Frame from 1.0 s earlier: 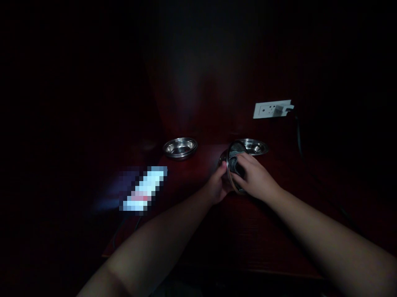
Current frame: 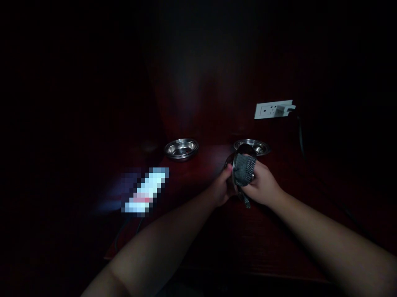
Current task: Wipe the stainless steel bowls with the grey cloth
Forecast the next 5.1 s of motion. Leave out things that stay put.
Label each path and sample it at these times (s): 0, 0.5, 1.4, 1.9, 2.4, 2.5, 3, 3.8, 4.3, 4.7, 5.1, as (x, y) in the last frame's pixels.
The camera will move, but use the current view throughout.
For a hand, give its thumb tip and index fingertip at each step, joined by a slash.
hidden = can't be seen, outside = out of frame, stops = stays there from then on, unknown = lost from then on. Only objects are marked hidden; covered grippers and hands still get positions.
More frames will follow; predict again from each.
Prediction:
stainless steel bowl: (240, 171) (237, 169) (235, 168) (235, 166) (241, 173) (241, 173) (236, 169) (235, 165) (236, 167) (235, 168) (233, 166)
grey cloth: (244, 171) (240, 166) (240, 180) (241, 176) (248, 165) (248, 162) (241, 170) (238, 172) (239, 167) stops
left hand: (230, 163)/(245, 170) (228, 163)/(239, 163) (224, 160)/(240, 163) (222, 159)/(240, 163) (228, 160)/(247, 170) (227, 160)/(246, 169) (225, 159)/(241, 163) (220, 157)/(239, 160) (221, 157)/(243, 161) (223, 159)/(240, 164) (222, 159)/(239, 164)
right hand: (237, 178)/(236, 175) (236, 177)/(232, 172) (237, 184)/(234, 188) (235, 188)/(232, 180) (243, 165)/(242, 163) (246, 163)/(245, 159) (235, 179)/(227, 167) (237, 182)/(225, 167) (238, 179)/(225, 165) (242, 178)/(227, 164) (237, 178)/(227, 164)

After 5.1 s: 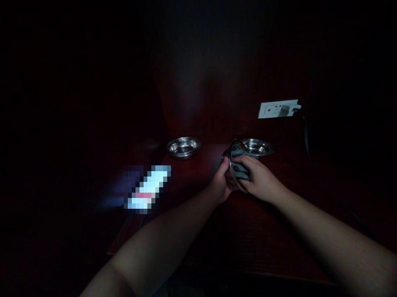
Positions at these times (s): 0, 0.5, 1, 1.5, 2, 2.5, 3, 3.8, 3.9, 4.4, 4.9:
grey cloth: (239, 164) (241, 169) (241, 168) (242, 174) (243, 165) (240, 164) (239, 169) (238, 167) (238, 166) (240, 166) (241, 171)
right hand: (240, 178)/(230, 163) (237, 178)/(235, 168) (246, 177)/(234, 169) (239, 181)/(233, 181) (240, 175)/(231, 160) (242, 178)/(227, 166) (237, 179)/(226, 167) (235, 178)/(231, 167) (237, 177)/(231, 168) (234, 178)/(230, 173) (235, 179)/(231, 172)

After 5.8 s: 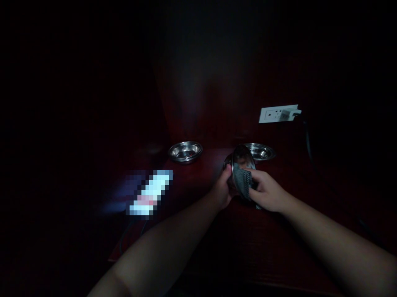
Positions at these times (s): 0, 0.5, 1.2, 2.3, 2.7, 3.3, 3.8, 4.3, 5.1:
grey cloth: (243, 181) (249, 168) (244, 183) (243, 179) (242, 186) (242, 169) (245, 185) (250, 173) (247, 181)
left hand: (228, 163)/(244, 167) (233, 167)/(249, 172) (230, 167)/(241, 166) (230, 166)/(242, 166) (228, 166)/(243, 168) (230, 167)/(242, 166) (231, 167)/(239, 164) (237, 169)/(245, 165) (232, 167)/(236, 161)
right hand: (241, 187)/(240, 188) (249, 174)/(243, 173) (243, 185)/(238, 185) (244, 182)/(238, 179) (240, 191)/(238, 191) (244, 178)/(236, 171) (241, 192)/(236, 193) (244, 179)/(241, 179) (240, 187)/(238, 189)

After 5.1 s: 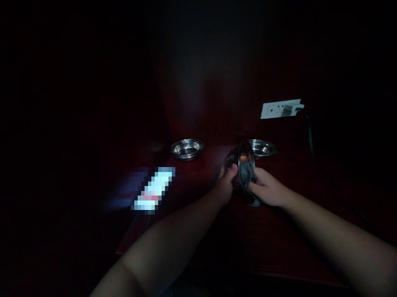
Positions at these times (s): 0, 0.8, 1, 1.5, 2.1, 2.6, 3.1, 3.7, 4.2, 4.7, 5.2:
grey cloth: (248, 177) (245, 168) (247, 173) (247, 176) (248, 176) (247, 177) (251, 166) (242, 168) (244, 180) (244, 167) (244, 182)
left hand: (234, 163)/(238, 158) (233, 162)/(241, 159) (233, 162)/(238, 158) (233, 163)/(237, 158) (233, 163)/(238, 159) (233, 163)/(242, 158) (234, 163)/(243, 160) (227, 160)/(244, 162) (229, 161)/(247, 163) (229, 161)/(244, 162) (231, 163)/(241, 160)
right hand: (241, 183)/(240, 185) (246, 174)/(235, 166) (243, 178)/(237, 175) (242, 183)/(239, 182) (243, 183)/(240, 184) (244, 185)/(241, 186) (249, 172)/(247, 174) (248, 173)/(238, 168) (243, 186)/(239, 186) (250, 174)/(236, 166) (244, 187)/(240, 188)

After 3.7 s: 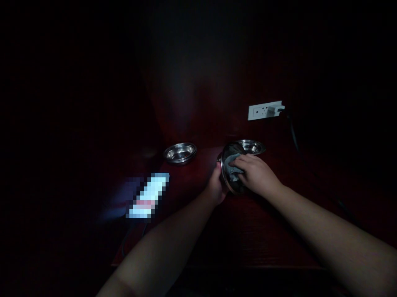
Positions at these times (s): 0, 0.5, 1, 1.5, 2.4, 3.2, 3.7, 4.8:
grey cloth: (234, 167) (236, 179) (236, 167) (236, 181) (237, 181) (239, 181) (239, 172) (236, 179)
right hand: (240, 172)/(230, 168) (235, 185)/(232, 186) (241, 173)/(228, 166) (236, 185)/(233, 187) (239, 185)/(232, 184) (233, 187)/(232, 184) (241, 176)/(229, 169) (240, 180)/(230, 177)

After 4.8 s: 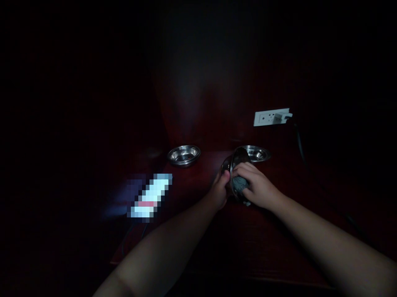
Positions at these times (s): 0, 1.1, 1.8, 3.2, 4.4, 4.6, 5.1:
grey cloth: (239, 185) (242, 176) (241, 185) (240, 182) (241, 176) (242, 184) (243, 184)
right hand: (243, 186)/(233, 183) (241, 185)/(234, 177) (239, 191)/(235, 189) (240, 186)/(229, 174) (238, 185)/(230, 177) (239, 189)/(233, 188) (234, 194)/(232, 187)

